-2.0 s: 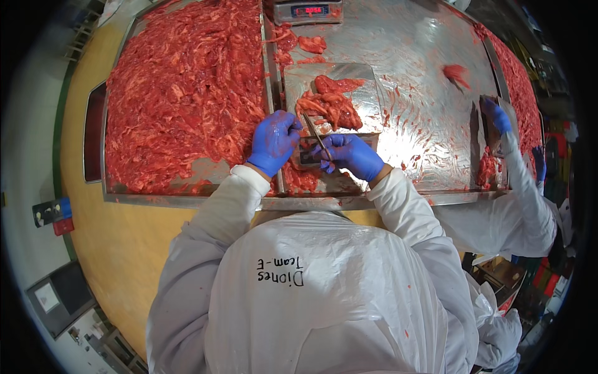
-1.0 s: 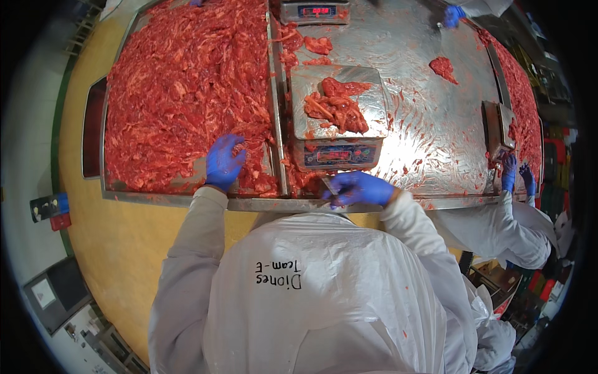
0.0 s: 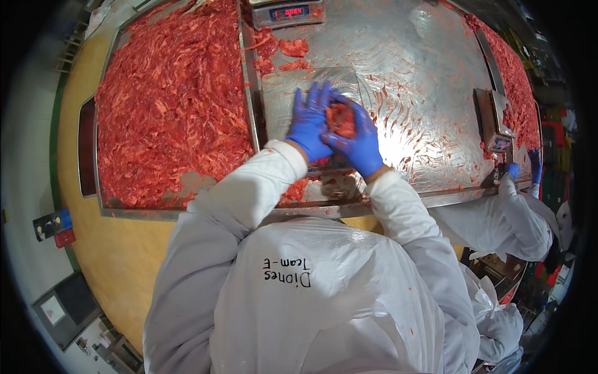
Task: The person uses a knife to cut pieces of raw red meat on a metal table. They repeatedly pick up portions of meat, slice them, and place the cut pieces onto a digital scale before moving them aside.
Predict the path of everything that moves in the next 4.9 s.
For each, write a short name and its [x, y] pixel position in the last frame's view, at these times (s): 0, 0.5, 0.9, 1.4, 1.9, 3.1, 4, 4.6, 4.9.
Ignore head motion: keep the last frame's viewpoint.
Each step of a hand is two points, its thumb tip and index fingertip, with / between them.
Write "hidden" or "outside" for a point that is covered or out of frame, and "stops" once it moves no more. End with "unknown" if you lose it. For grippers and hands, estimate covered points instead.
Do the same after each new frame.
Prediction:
metal scissors: [399, 98] [438, 96] [392, 123] [395, 141] [320, 139] [359, 162] [390, 159] [397, 155] [347, 154]
raw meat portion with fatty strip: [340, 120] [428, 41] [420, 28] [420, 28] hidden hidden hidden hidden hidden
portion of raw meat strips: hidden hidden [238, 166] [302, 115] [302, 113] [309, 110] stops
left hand: [343, 135]/[341, 97] [274, 143]/[269, 114] [230, 155]/[229, 150] [288, 106]/[281, 73] [263, 144]/[259, 127] [244, 178]/[244, 166] [261, 211]/[261, 205] [229, 135]/[229, 126] [270, 105]/[272, 75]
right hand: [324, 135]/[342, 101] [438, 87]/[427, 87] [381, 131]/[399, 114] [393, 145]/[399, 135] [322, 155]/[323, 152] [383, 162]/[359, 147] [379, 170]/[374, 162] [383, 168]/[380, 160] [345, 167]/[341, 155]

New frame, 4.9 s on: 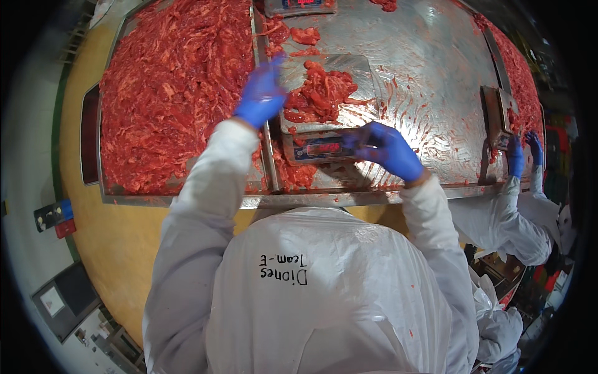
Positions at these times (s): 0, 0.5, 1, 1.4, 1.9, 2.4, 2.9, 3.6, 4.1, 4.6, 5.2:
metal scissors: [360, 140] [318, 142] [310, 177] [334, 76] [375, 97] [401, 113] [410, 122] [406, 132] [350, 137] [317, 138] [303, 122]
portion of raw meat strips: [320, 94] [320, 94] [320, 94] [318, 97] [400, 120] [412, 30] [412, 30] [412, 30] [412, 30] hidden hidden
lean raw meat portion: hidden hidden hidden hidden hidden [235, 158] [331, 86] [330, 92] stops
left hand: [282, 90]/[285, 60] [292, 127]/[289, 124] [238, 147]/[235, 140] [307, 122]/[293, 71] [372, 137]/[376, 98] [228, 153]/[225, 145] [310, 98]/[309, 75] [288, 99]/[289, 73] [313, 101]/[317, 89] [291, 119]/[289, 112] [289, 122]/[287, 116]
right hand: [358, 153]/[353, 141] [324, 161]/[313, 158] [316, 195]/[309, 187] [324, 90]/[335, 64] [426, 112]/[407, 110] [388, 123]/[414, 105] [396, 133]/[416, 116] [397, 144]/[412, 128] [346, 147]/[341, 140] [325, 150]/[311, 155] [306, 127]/[303, 135]

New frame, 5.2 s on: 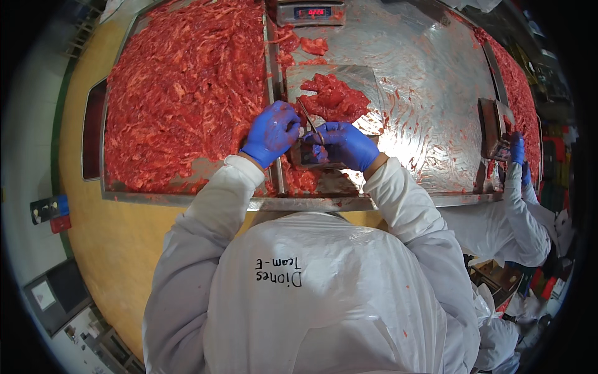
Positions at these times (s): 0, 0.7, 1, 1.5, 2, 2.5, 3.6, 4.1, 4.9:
metal scissors: [312, 126] [365, 129] [389, 95] [406, 120] [412, 118] [413, 122] [413, 140] [382, 140] [340, 146]
lean raw meat portion: [335, 99] [335, 99] [336, 105] [391, 125] [414, 48] stops
marbled raw meat portion: hidden hidden hidden hidden hidden [252, 109] [335, 100] stops
left hand: [298, 126]/[296, 121] [299, 93]/[303, 65] [298, 115]/[293, 76] [383, 148]/[387, 110] [243, 120]/[234, 97] [244, 100]/[242, 97] [319, 112]/[321, 96] [311, 127]/[309, 120] [302, 130]/[304, 126]
right hand: [315, 131]/[311, 139] [364, 135]/[371, 132] [373, 109]/[371, 100] [386, 122]/[391, 115] [398, 122]/[425, 112] [398, 131]/[421, 116] [401, 151]/[416, 135] [382, 152]/[383, 146] [350, 156]/[332, 158]

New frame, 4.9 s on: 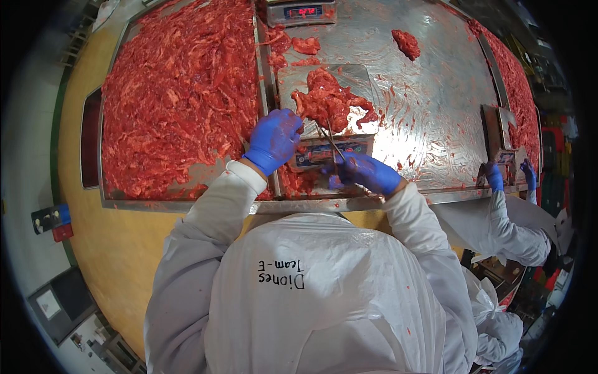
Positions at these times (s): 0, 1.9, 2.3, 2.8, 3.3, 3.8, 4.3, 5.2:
metal scissors: [334, 148] [397, 130] [392, 135] [383, 135] [313, 144] [405, 127] [407, 121] [409, 113]
marbled raw meat portion: [330, 100] [330, 100] [330, 100] [330, 100] [330, 100] [336, 98] [405, 110] [378, 6]
small fatty meat scrap: hidden [271, 157] [303, 106] [292, 103] hidden hidden hidden hidden
left hand: [294, 134]/[297, 129] [262, 165]/[260, 154] [296, 124]/[297, 118] [254, 106]/[253, 95] [278, 122]/[274, 107] [322, 126]/[309, 68] [380, 131]/[379, 94] [256, 176]/[255, 168]
right hand: [344, 157]/[326, 160] [397, 151]/[386, 144] [392, 151]/[379, 146] [389, 145]/[380, 137] [323, 153]/[316, 159] [396, 141]/[388, 137] [421, 101]/[405, 98] [396, 121]/[420, 109]

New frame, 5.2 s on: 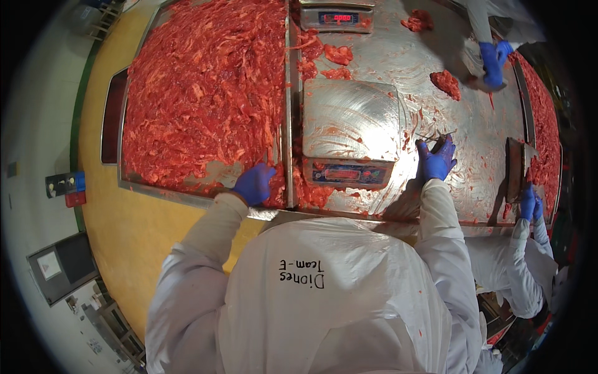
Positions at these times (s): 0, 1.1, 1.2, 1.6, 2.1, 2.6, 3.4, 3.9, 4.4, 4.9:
metal scissors: [435, 139] [332, 166] [325, 158] [325, 154] [343, 146] [425, 167] [355, 158] [343, 158] [320, 174] [383, 159]
long thick raw meat portion: [274, 184] [353, 122] [352, 122] [350, 121] [360, 123] stops
left hand: [272, 181]/[272, 173] [300, 151]/[298, 142] [301, 153]/[297, 145] [296, 158]/[296, 151] [254, 163]/[252, 154] [268, 183]/[274, 177] [324, 135]/[320, 128] [324, 133]/[319, 133] [288, 155]/[288, 150] [310, 125]/[313, 92]
right hand: [420, 145]/[447, 136] [342, 176]/[331, 181] [332, 169]/[325, 173] [327, 160]/[325, 165] [350, 161]/[340, 160] [425, 187]/[409, 173] [350, 166]/[352, 153] [350, 170]/[338, 172] [323, 189]/[315, 186] [375, 174]/[373, 164]

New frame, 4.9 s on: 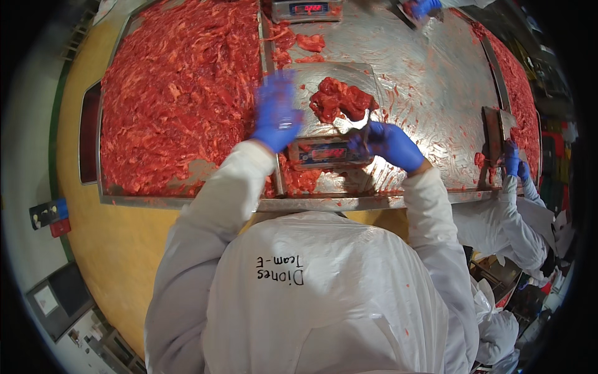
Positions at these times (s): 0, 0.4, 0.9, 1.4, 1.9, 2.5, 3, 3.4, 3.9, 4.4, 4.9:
metal scissors: [366, 134] [314, 117] [400, 109] [397, 116] [399, 131] [356, 140] [332, 150] [317, 144] [330, 120] [390, 158] [331, 187]
long thick raw meat portion: [342, 100] [357, 99] [426, 66] stops
ragged raw meat portion: hidden hidden [224, 156] [336, 102] [323, 94] [320, 98] [321, 102] [319, 102] [320, 106] [332, 97] [332, 97]
left hand: [291, 110]/[291, 77] [278, 113]/[283, 88] [219, 142]/[219, 136] [317, 100]/[316, 85] [242, 169]/[241, 164] [294, 106]/[293, 92] [298, 136]/[296, 127] [299, 157]/[303, 145] [293, 166]/[293, 155] [210, 134]/[206, 119] [246, 126]/[242, 114]
right hand: [361, 149]/[358, 140] [317, 142]/[320, 109] [393, 123]/[410, 108] [394, 131]/[408, 114] [393, 144]/[406, 128] [354, 149]/[352, 140] [345, 160]/[327, 163] [324, 156]/[319, 160] [331, 130]/[331, 133] [385, 173]/[375, 164] [342, 202]/[340, 196]

